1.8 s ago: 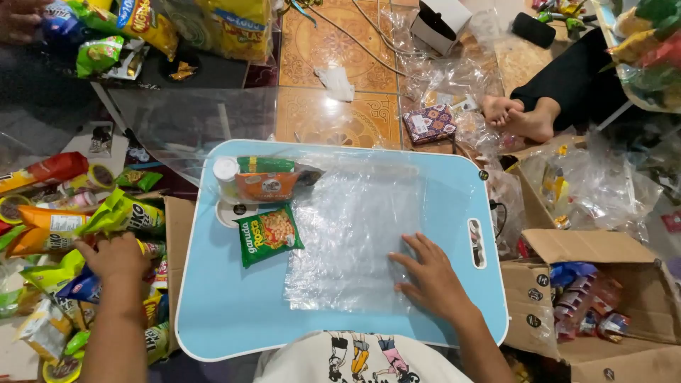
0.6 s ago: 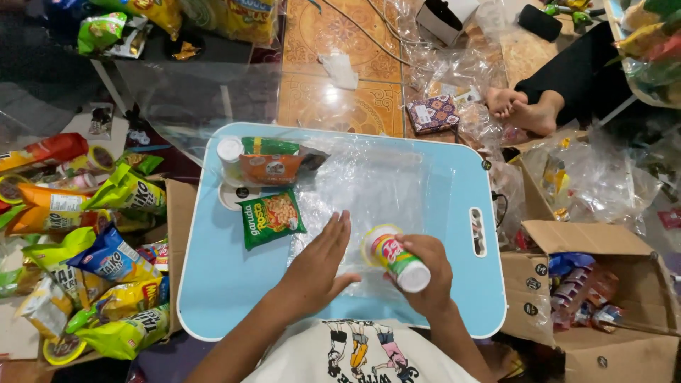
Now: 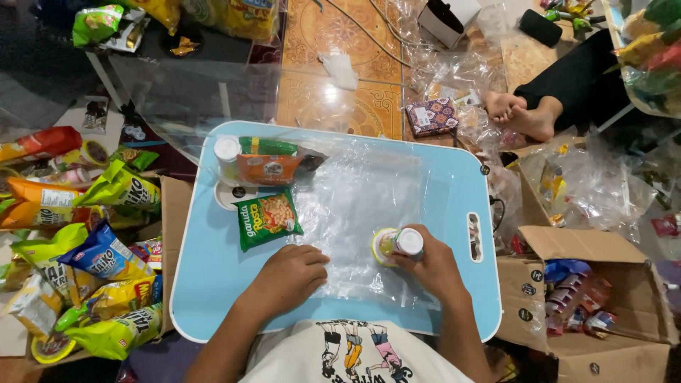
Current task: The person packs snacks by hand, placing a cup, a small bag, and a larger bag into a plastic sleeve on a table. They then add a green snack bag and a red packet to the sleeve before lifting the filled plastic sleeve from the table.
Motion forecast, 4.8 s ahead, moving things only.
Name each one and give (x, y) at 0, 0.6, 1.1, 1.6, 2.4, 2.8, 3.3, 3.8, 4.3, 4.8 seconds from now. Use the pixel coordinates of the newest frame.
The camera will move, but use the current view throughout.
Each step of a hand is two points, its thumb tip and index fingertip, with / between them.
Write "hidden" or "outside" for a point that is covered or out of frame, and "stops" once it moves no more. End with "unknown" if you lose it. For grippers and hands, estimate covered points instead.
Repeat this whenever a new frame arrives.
snack cup with yellow rim: (397, 246) (395, 244) (401, 243) (371, 294) (408, 247) (426, 211) (508, 229) (379, 275) (371, 268) (369, 251)
clear plastic sleeve: (360, 227) (357, 225) (362, 224) (378, 225) (402, 206) (444, 193) (543, 238) (435, 311) (440, 309) (438, 299)
left hand: (325, 279)/(321, 279) (337, 273)/(339, 273) (325, 274)/(333, 279) (340, 258)/(359, 245) (385, 258)/(404, 256) (414, 294)/(428, 293) (372, 293)/(380, 307) (366, 234)/(389, 198) (335, 219)/(360, 184) (299, 215)/(352, 173)
right hand: (392, 258)/(402, 234) (389, 263)/(403, 222) (397, 260)/(402, 231) (383, 304)/(380, 280) (402, 262)/(417, 235) (453, 221)/(417, 209) (535, 255)/(529, 229) (384, 296)/(388, 289) (366, 287)/(372, 291) (373, 270)/(363, 276)

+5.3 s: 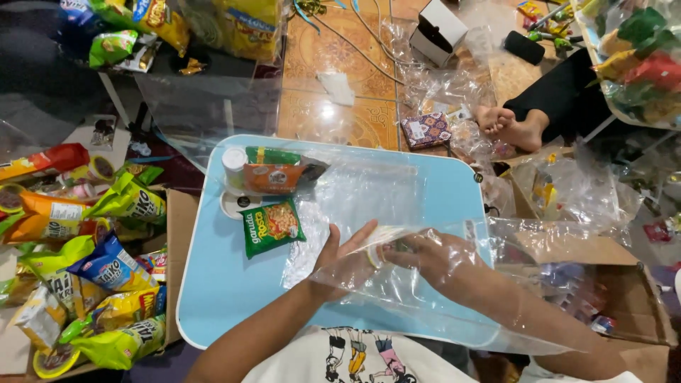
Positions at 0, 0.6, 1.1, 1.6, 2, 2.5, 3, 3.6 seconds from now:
snack cup with yellow rim: (392, 249) (395, 236) (403, 239) stops
clear plastic sleeve: (447, 279) (429, 262) (419, 266) (419, 264) (435, 269) stops
blue and yellow Taiko snack bag: (115, 267) (115, 267) (115, 267) (115, 267) (115, 267) (115, 267) (126, 251) (122, 268)
left hand: (328, 227)/(374, 223) (331, 241)/(334, 238) (305, 250)/(319, 249) (299, 254)/(308, 257) (298, 252)/(297, 242) (107, 235)/(85, 228) (144, 258)/(106, 246) (116, 259)/(90, 269)
right hand: (417, 257)/(390, 254) (410, 244)/(398, 241) (430, 273)/(400, 247) (486, 314)/(470, 293) (673, 257)/(620, 242) (467, 187)/(454, 189) (459, 194)/(452, 193) (458, 192)/(451, 193)

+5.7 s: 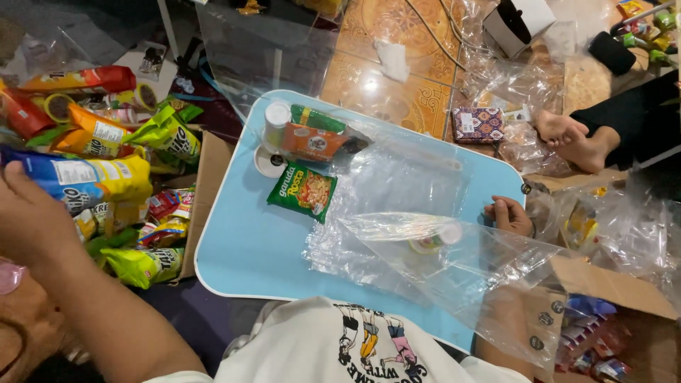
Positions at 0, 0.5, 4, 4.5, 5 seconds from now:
small red snack packet: (165, 202) hidden (173, 176) (164, 159) (152, 145)

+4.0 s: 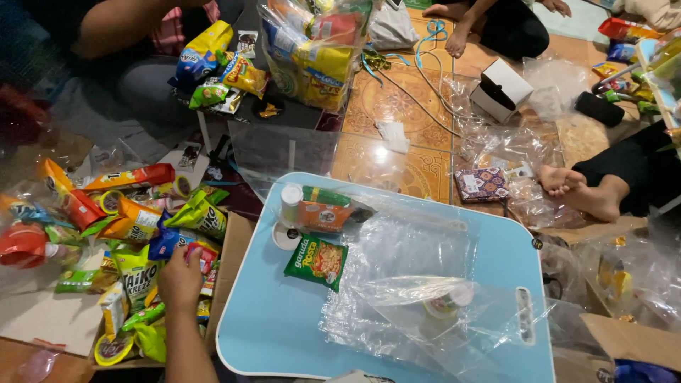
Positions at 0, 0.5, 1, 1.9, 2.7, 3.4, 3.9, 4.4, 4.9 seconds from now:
clear plastic sleeve: (452, 322) (452, 322) (452, 322) (452, 322) (472, 328) (472, 318) (471, 326) (489, 323) (499, 324)
small red snack packet: (202, 256) (196, 241) (187, 231) (199, 234) (246, 230) (386, 348) (459, 341) (513, 336) hidden
left hand: (195, 248)/(187, 249) (193, 234)/(179, 233) (192, 245)/(172, 224) (200, 244)/(176, 230) (245, 243)/(222, 219) (375, 348)/(374, 323) outside (449, 322)/(443, 327) (475, 341)/(450, 352)

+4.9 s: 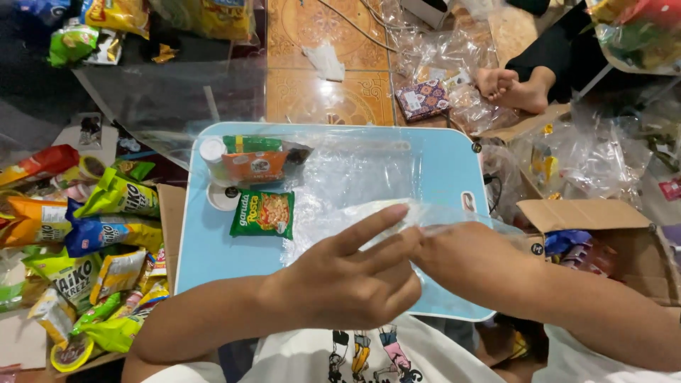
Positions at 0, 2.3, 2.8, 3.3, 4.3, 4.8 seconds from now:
clear plastic sleeve: (436, 239) (426, 254) stops
left hand: (406, 267)/(387, 281) (220, 233)/(223, 224) (185, 233)/(189, 227) (141, 251)/(124, 240) (62, 279)/(61, 280) (72, 264)/(43, 251)

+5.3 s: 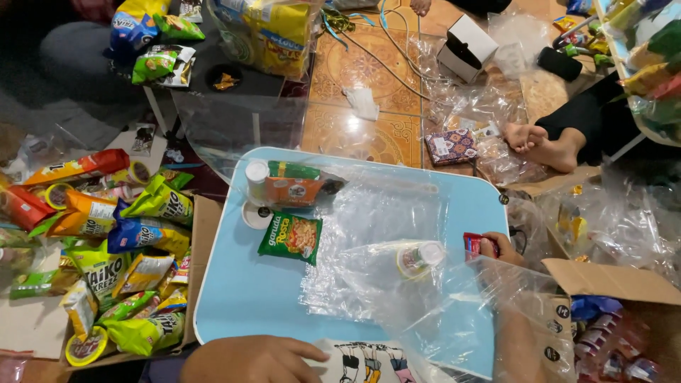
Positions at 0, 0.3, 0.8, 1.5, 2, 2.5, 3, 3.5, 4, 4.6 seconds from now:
left hand: outside (213, 293)/(202, 286) (174, 227)/(174, 219) (191, 275)/(181, 273) (188, 271)/(179, 274) (188, 272)/(182, 271) (186, 272)/(179, 273) (184, 274)/(172, 272) stops

